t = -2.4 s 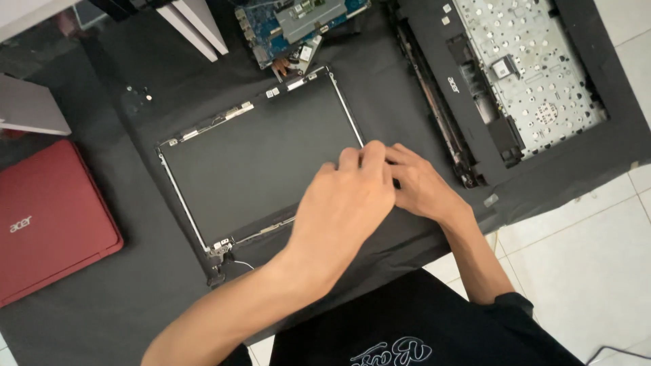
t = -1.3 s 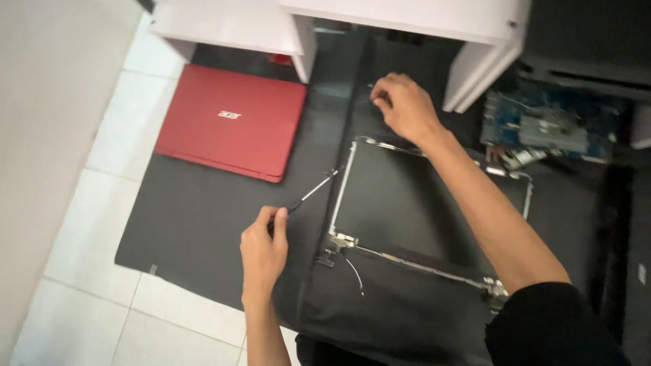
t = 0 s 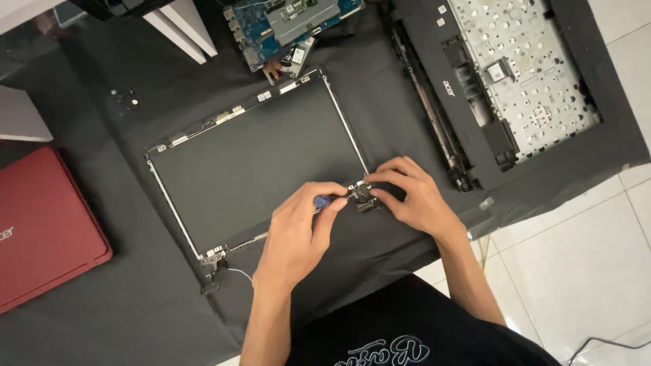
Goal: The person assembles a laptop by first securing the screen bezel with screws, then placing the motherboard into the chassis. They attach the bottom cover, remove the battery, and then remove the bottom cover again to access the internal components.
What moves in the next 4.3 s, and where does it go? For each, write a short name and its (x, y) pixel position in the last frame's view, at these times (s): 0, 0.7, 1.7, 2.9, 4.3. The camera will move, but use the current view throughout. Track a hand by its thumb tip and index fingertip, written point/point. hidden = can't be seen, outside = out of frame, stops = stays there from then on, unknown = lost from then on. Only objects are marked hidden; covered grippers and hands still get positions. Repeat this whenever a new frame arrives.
dark-handled screwdriver: (322, 202) hidden hidden hidden (151, 287)
left hand: (343, 202)/(337, 192) (384, 218)/(395, 201) (392, 196)/(395, 188) (373, 200)/(379, 184) (137, 321)/(139, 318)
right hand: (374, 194)/(368, 178) (379, 198)/(379, 186) (383, 194)/(400, 165) (387, 192)/(389, 167) (133, 123)/(123, 118)

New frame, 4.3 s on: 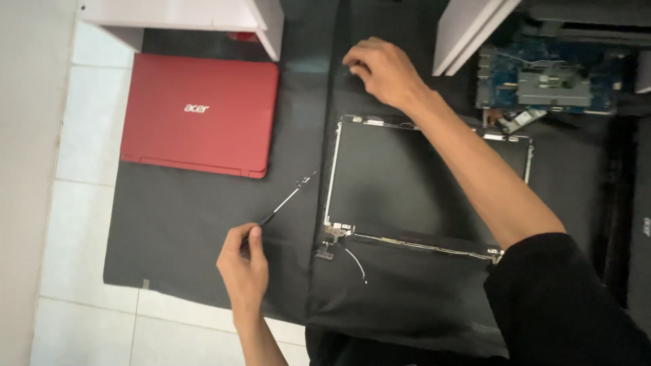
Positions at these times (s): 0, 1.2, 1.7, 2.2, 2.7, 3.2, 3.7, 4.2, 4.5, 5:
laptop screen panel with hinges: (422, 188) (422, 176) (426, 178) (432, 178) (429, 180) (422, 175) (425, 175) (424, 176) (425, 175) (424, 184)
dark-handled screwdriver: (279, 207) (288, 192) stops
left hand: (255, 228)/(254, 226) (314, 248)/(321, 226) (311, 246)/(318, 227) (312, 237)/(315, 223) (313, 254)/(317, 235) (318, 252)/(324, 232) (318, 249)/(329, 229) (321, 253)/(328, 232) (323, 252)/(328, 231) (337, 232)/(330, 228)
right hand: (352, 70)/(348, 62) (495, 273)/(502, 261) (514, 274)/(520, 268) (551, 263)/(559, 263) (536, 281)/(542, 271) (504, 272)/(508, 263) (501, 274)/(507, 264) (496, 274)/(503, 264) (496, 275)/(505, 269) (517, 263)/(532, 242)

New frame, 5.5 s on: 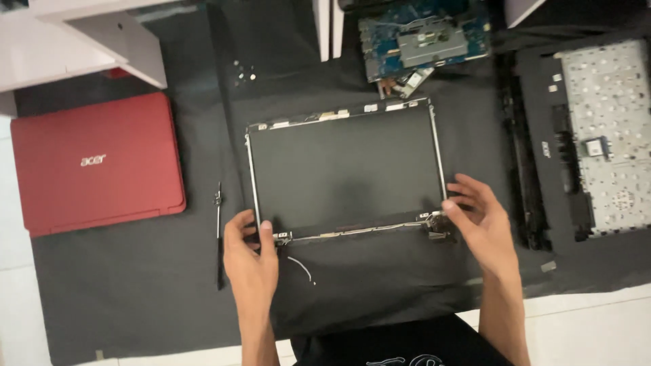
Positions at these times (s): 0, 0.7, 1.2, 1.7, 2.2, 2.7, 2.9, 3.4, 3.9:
laptop screen panel with hinges: (346, 171) (371, 185) (507, 168) (553, 164) (553, 168) (552, 167) (556, 168) (558, 170) (578, 162)
left hand: (265, 223)/(249, 214) (264, 229)/(267, 206) (424, 116)/(433, 98) (540, 46)/(549, 44) (552, 59)/(546, 52) (553, 73)/(535, 58) (552, 73)/(532, 59) (550, 74)/(527, 61) (567, 74)/(544, 63)
right hand: (447, 205)/(457, 178) (495, 210)/(483, 199) (582, 273)/(582, 260) (578, 260)/(580, 257) (583, 256)/(578, 259) (575, 255)/(577, 249) (576, 255)/(588, 245) (601, 255)/(595, 247) (605, 264)/(600, 249)

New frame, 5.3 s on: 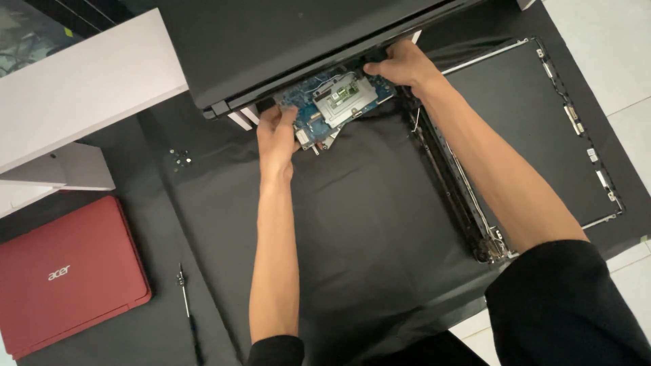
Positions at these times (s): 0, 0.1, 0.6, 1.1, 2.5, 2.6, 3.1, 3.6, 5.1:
blue motherboard: (336, 100) (335, 100) (334, 98) (329, 110) (338, 193) (337, 196) (340, 200) (323, 217) (534, 161)
cooling fan with copper heat pipe: (325, 141) (326, 141) (337, 135) (340, 147) hidden hidden hidden hidden (345, 206)
left hand: (291, 109)/(285, 106) (295, 104)/(279, 101) (298, 103)/(276, 101) (290, 121)/(274, 118) (300, 204)/(281, 189) (302, 207)/(283, 192) (303, 214)/(290, 202) (279, 229)/(272, 218) (467, 137)/(469, 125)
right hand: (367, 68)/(374, 55) (367, 70)/(376, 58) (366, 65)/(379, 38) (360, 82)/(386, 67) (394, 193)/(398, 190) (394, 195)/(401, 193) (396, 200)/(398, 196) (384, 211)/(379, 206) (599, 249)/(619, 230)

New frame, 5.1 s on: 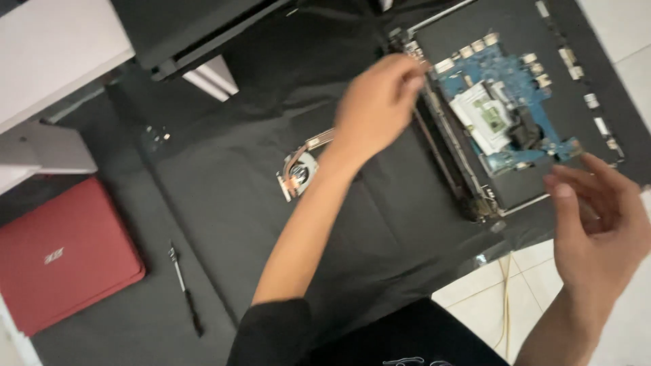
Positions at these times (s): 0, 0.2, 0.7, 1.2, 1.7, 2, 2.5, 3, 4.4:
cooling fan with copper heat pipe: (300, 171) (300, 171) (297, 177) (244, 190) (261, 196) (304, 190) (335, 158) (464, 77) (454, 44)
metal cover plate with black film: hidden (329, 159) (329, 159) (323, 151) (315, 183) (330, 185) (364, 159) (492, 80) (493, 38)
small wireless card: hidden hidden hidden hidden hidden hidden hidden (274, 224) (478, 117)
left hand: (419, 82)/(422, 69) (301, 148)/(282, 126) (294, 178)/(278, 165) (228, 191)/(228, 185) (241, 195)/(242, 185) (288, 181)/(285, 171) (326, 150)/(328, 136) (465, 60)/(461, 50) (478, 121)/(481, 108)
right hand: (558, 185)/(579, 163) (408, 184)/(428, 139) (315, 191)/(349, 122) (330, 166)/(334, 146) (348, 181)/(349, 183) (355, 182)/(360, 190) (410, 165)/(411, 162) (480, 173)/(518, 141) (539, 174)/(587, 157)

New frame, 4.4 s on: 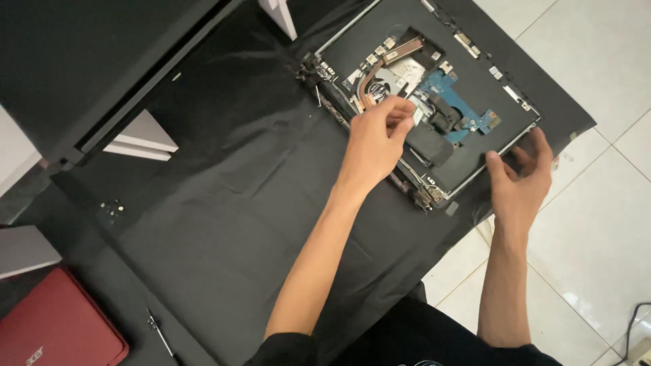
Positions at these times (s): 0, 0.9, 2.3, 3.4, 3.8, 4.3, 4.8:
laptop screen panel with hinges: (431, 94) (414, 97) (427, 64) (421, 55) (406, 101) stops
small wireless card: (417, 115) (416, 69) (416, 69) (416, 69) (416, 69) hidden hidden
black laptop chassis with metal plate: (341, 114) (354, 143) (372, 110) (362, 103) (335, 138) stops
black Acer laptop: (92, 56) (92, 56) (92, 56) (92, 56) (92, 56) (92, 56) outside
left hand: (412, 119)/(412, 107) (368, 173)/(351, 142) (367, 136)/(362, 111) (367, 131)/(364, 111) (334, 133)/(327, 111) (63, 156)/(95, 133) (38, 68)/(68, 76)
right hand: (491, 153)/(530, 128) (517, 116)/(529, 96) (536, 80)/(533, 67) (568, 56)/(537, 56) (525, 46)/(536, 42) outside outside

